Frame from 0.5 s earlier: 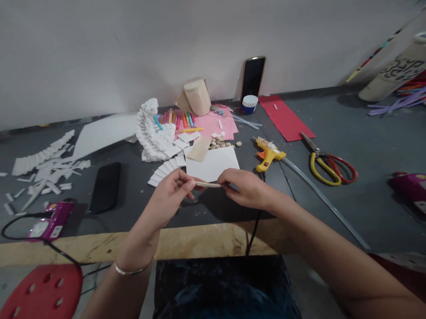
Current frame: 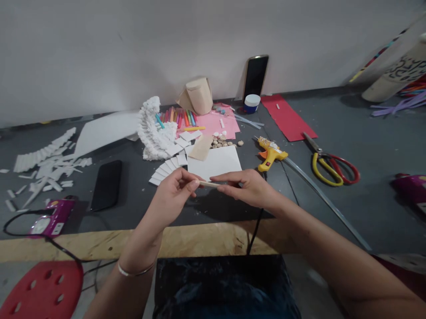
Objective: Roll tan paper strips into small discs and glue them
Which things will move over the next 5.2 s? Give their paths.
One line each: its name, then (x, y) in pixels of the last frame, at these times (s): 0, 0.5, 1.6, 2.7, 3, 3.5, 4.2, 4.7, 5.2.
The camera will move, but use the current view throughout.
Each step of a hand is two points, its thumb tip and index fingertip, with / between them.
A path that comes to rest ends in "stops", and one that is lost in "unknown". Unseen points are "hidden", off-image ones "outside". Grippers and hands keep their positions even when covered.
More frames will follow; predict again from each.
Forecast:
tan paper strip: (209, 184) (211, 187) (216, 181) (219, 192) (220, 186) (223, 182) (225, 175) (221, 176) (223, 178)
left hand: (200, 181)/(197, 184) (206, 180)/(202, 182) (211, 176)/(211, 176) (216, 191)/(214, 195) (222, 190)/(219, 192) (225, 185)/(221, 186) (223, 178)/(223, 176) (217, 176)/(217, 177) (221, 178)/(220, 181)
right hand: (218, 188)/(211, 179) (219, 194)/(206, 185) (225, 187)/(211, 180) (227, 195)/(219, 194) (223, 187)/(222, 190) (227, 184)/(227, 188) (228, 177)/(226, 180) (226, 178)/(222, 177) (227, 179)/(226, 183)

